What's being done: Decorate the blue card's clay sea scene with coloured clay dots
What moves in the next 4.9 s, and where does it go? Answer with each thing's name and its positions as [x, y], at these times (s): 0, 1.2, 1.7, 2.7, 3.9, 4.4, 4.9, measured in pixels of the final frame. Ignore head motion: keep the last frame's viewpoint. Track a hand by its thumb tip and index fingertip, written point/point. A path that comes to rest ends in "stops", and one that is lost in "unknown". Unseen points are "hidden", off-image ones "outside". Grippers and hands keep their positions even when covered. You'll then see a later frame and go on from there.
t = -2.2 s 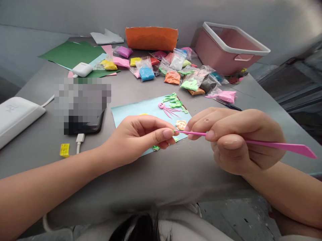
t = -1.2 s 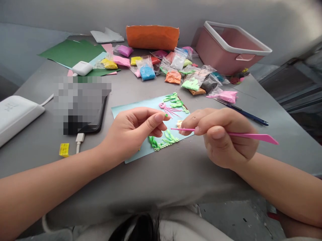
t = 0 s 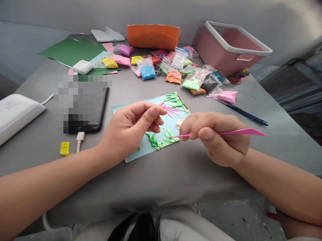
pink plastic sculpting tool: [219, 133] [194, 140] [221, 119] [208, 137] [212, 128] [212, 136] [213, 149]
small green clay lump: hidden hidden hidden [171, 126] hidden [139, 116] [137, 112]
left hand: [165, 105]/[166, 115] [170, 112]/[169, 123] [174, 122]/[170, 112] [177, 129]/[165, 108] [168, 98]/[165, 119] [161, 131]/[143, 131] [175, 133]/[140, 121]
right hand: [197, 131]/[191, 144] [173, 144]/[177, 153] [210, 111]/[190, 120] [180, 126]/[175, 129] [177, 120]/[181, 125] [172, 132]/[177, 136] [173, 133]/[163, 135]

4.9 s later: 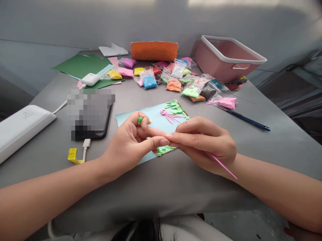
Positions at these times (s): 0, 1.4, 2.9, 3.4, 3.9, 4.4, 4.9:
pink plastic sculpting tool: [211, 155] [208, 150] [204, 146] [204, 148] [197, 147] [195, 147] [204, 133]
small green clay lump: [140, 120] [135, 119] [137, 122] [137, 121] [146, 129] [149, 132] [151, 135]
tiny green clay dot: hidden [166, 137] [165, 137] [166, 147] [165, 149] stops
left hand: [176, 140]/[143, 129] [168, 135]/[140, 129] [161, 124]/[143, 132] [156, 127]/[141, 133] [155, 142]/[147, 139] [155, 144]/[149, 143] [155, 145]/[151, 147]
right hand: [174, 140]/[165, 142] [193, 144]/[176, 153] [189, 141]/[176, 152] [189, 145]/[181, 158] [183, 145]/[178, 158] [181, 144]/[177, 158] [193, 130]/[187, 146]

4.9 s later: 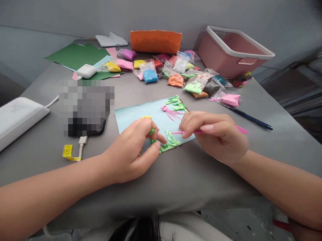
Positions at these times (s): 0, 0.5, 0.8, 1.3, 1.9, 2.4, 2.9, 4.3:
pink plastic sculpting tool: [210, 131] [208, 147] [208, 145] [207, 145] [219, 137] [216, 145] [210, 153] [220, 141]
small green clay lump: [151, 132] [166, 134] [168, 135] [172, 137] [165, 134] [160, 131] [166, 135] hidden
left hand: [156, 142]/[151, 145] [164, 135]/[174, 127] [169, 139]/[172, 125] [174, 140]/[168, 126] [167, 130]/[172, 133] [171, 135]/[171, 124] [177, 138]/[168, 129] [167, 130]/[169, 126]
right hand: [198, 127]/[191, 144] [175, 138]/[169, 139] [175, 138]/[171, 140] [177, 134]/[172, 138] [193, 123]/[190, 126] [180, 140]/[186, 145] [174, 143]/[172, 145] [189, 128]/[185, 132]

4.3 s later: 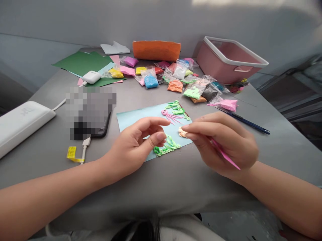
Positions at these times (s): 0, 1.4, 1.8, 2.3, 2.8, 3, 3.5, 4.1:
pink plastic sculpting tool: [215, 144] [212, 154] [213, 130] [214, 146] [212, 145] [211, 145] [206, 146] [201, 146]
small green clay lump: hidden [142, 124] [139, 122] [139, 122] [139, 123] [140, 124] [145, 130] hidden
tiny green clay dot: hidden [172, 138] [169, 135] [170, 135] [169, 135] [168, 135] [173, 147] [172, 148]
left hand: [167, 133]/[168, 130] [176, 137]/[145, 132] [172, 134]/[143, 130] [172, 133]/[142, 131] [162, 121]/[145, 134] [160, 123]/[145, 135] [161, 135]/[148, 139] [157, 144]/[153, 144]
right hand: [187, 131]/[183, 135] [195, 150]/[170, 137] [201, 127]/[193, 134] [202, 143]/[191, 153] [200, 142]/[190, 150] [198, 144]/[189, 152] [195, 145]/[193, 154] [190, 146]/[189, 155]

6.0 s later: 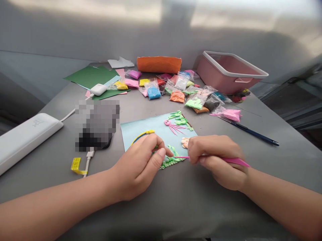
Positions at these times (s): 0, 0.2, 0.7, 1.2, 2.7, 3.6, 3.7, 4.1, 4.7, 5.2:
pink plastic sculpting tool: [211, 159] [217, 157] [212, 166] [212, 169] [215, 158] [204, 160] [204, 161] [212, 173] [242, 163] [233, 151]
small green clay lump: hidden hidden [173, 154] hidden hidden hidden hidden [147, 138] [144, 136] [142, 135]
left hand: [163, 149]/[164, 157] [162, 143]/[170, 151] [175, 155]/[176, 137] [176, 155]/[176, 140] [166, 147]/[162, 156] [157, 134]/[159, 147] [153, 129]/[150, 153] [180, 153]/[149, 149] [179, 152]/[146, 146] [172, 149]/[146, 145]
right hand: [200, 156]/[199, 168] [209, 151]/[203, 164] [182, 153]/[172, 153] [181, 156]/[174, 157] [183, 149]/[186, 155] [177, 152]/[177, 156] [178, 151]/[178, 158] [177, 163]/[176, 163] [308, 163]/[198, 155] [208, 151]/[194, 158]

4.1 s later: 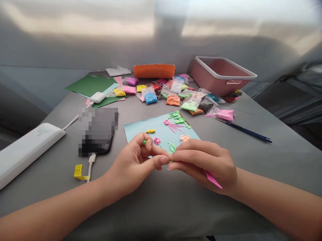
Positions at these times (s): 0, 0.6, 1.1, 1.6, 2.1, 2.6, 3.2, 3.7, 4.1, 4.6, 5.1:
pink plastic sculpting tool: [204, 171] [226, 160] [218, 150] [212, 162] [209, 161] [203, 164] [187, 163] [186, 163] [200, 153] [189, 170] [214, 140]
small green clay lump: [144, 142] [142, 140] [141, 139] [143, 141] [143, 140] [140, 138] [139, 138] [140, 138] [139, 138] [140, 134] [141, 136]
tiny green clay dot: hidden [168, 156] [165, 152] [167, 155] [167, 154] [163, 162] [160, 164] [160, 164] [160, 164] hidden hidden
left hand: [174, 154]/[147, 152] [173, 153]/[145, 149] [168, 151]/[144, 148] [169, 154]/[146, 150] [161, 145]/[147, 150] [154, 142]/[145, 147] [155, 142]/[144, 146] [156, 144]/[144, 149] [155, 143]/[144, 147] [152, 147]/[143, 141] [144, 158]/[142, 145]
right hand: [173, 164]/[172, 164] [272, 157]/[190, 155] [198, 151]/[186, 158] [191, 161]/[180, 168] [187, 159]/[178, 167] [184, 164]/[175, 172] [174, 164]/[171, 172] [174, 164]/[169, 172] [187, 154]/[178, 161] [178, 169]/[169, 175] [202, 138]/[185, 141]

